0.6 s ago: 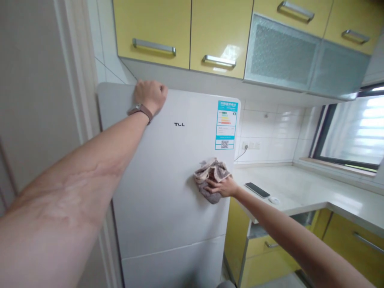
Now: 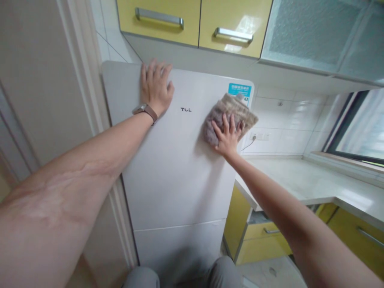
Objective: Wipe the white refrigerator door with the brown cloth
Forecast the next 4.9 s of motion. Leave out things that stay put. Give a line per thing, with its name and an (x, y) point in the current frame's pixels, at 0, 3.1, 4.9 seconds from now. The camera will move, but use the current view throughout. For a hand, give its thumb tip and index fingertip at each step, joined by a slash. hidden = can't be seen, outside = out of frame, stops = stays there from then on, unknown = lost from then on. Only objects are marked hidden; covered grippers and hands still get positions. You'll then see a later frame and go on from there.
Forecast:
brown patterned cloth: (230, 121) (136, 85) (150, 202)
left hand: (174, 84)/(172, 70) (155, 97)/(151, 77) (160, 205)/(155, 195)
right hand: (211, 143)/(212, 125) (215, 94)/(215, 71) unknown

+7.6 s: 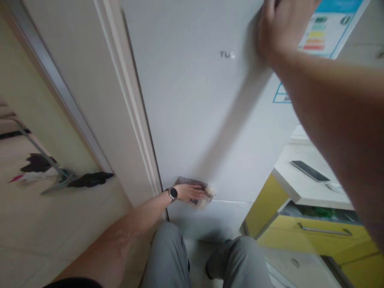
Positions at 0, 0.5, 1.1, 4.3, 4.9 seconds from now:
brown patterned cloth: (196, 192) (199, 95) (216, 35) (220, 197) (247, 71)
left hand: (192, 204)/(204, 208) (199, 106)/(216, 91) (228, 84)/(229, 22) (218, 200)/(234, 203) (243, 114)/(272, 55)
right hand: outside outside outside (254, 34)/outside (263, 30)/(266, 6)

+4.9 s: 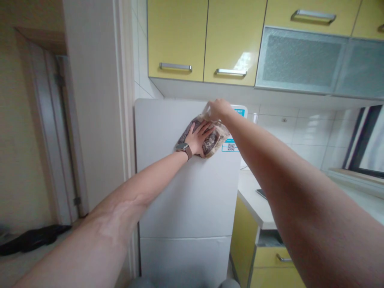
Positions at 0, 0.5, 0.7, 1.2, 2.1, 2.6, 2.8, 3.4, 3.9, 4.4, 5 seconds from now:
brown patterned cloth: (203, 134) (217, 110) (223, 112) (243, 125) (233, 176) (227, 228) (226, 232) (214, 186) (196, 114) (196, 116) (199, 124)
left hand: (205, 157)/(214, 128) (224, 138)/(221, 101) (231, 137)/(230, 101) (242, 151)/(255, 122) (234, 182)/(249, 177) (225, 238)/(240, 233) (227, 247)/(242, 239) (214, 196)/(226, 185) (202, 143)/(203, 109) (198, 143)/(203, 109) (190, 150)/(207, 121)
right hand: (208, 117)/(209, 108) (237, 128)/(241, 120) (240, 142)/(240, 136) (240, 149)/(236, 148) (227, 102)/(224, 89) (225, 105)/(228, 101) unknown

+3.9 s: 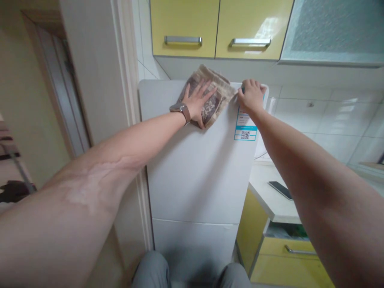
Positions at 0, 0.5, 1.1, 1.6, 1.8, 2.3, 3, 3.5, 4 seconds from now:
brown patterned cloth: (206, 96) (207, 99) (210, 108) (211, 119) (210, 123) (212, 130) (214, 136) (216, 140) (217, 144)
left hand: (212, 130)/(215, 89) (207, 131)/(214, 89) (199, 138)/(219, 105) (208, 150)/(221, 116) (211, 153)/(222, 120) (210, 158)/(223, 128) (212, 159)/(225, 135) (214, 163)/(227, 140) (216, 166)/(229, 145)

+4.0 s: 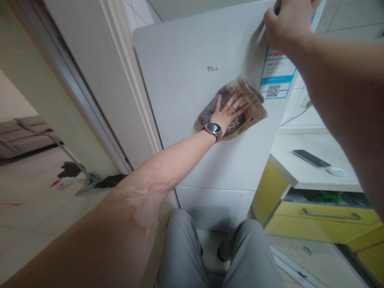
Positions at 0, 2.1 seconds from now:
brown patterned cloth: (234, 107) (206, 162)
left hand: (233, 135)/(250, 106) (202, 169)/(217, 164)

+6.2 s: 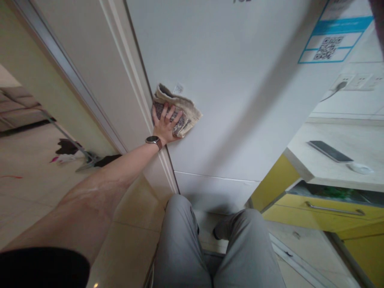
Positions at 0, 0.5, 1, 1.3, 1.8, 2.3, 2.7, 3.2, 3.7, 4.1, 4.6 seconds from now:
brown patterned cloth: (176, 111) (185, 161) (186, 160) (183, 78) outside outside (230, 36) (228, 71) (224, 101) (220, 133) (217, 172)
left hand: (186, 136)/(180, 113) (180, 168)/(191, 165) (177, 164)/(195, 166) (182, 106)/(194, 82) (231, 18)/outside (225, 65)/outside (224, 85)/(242, 28) (222, 108)/(241, 70) (216, 126)/(238, 103) (211, 147)/(232, 136) (206, 161)/(220, 165)

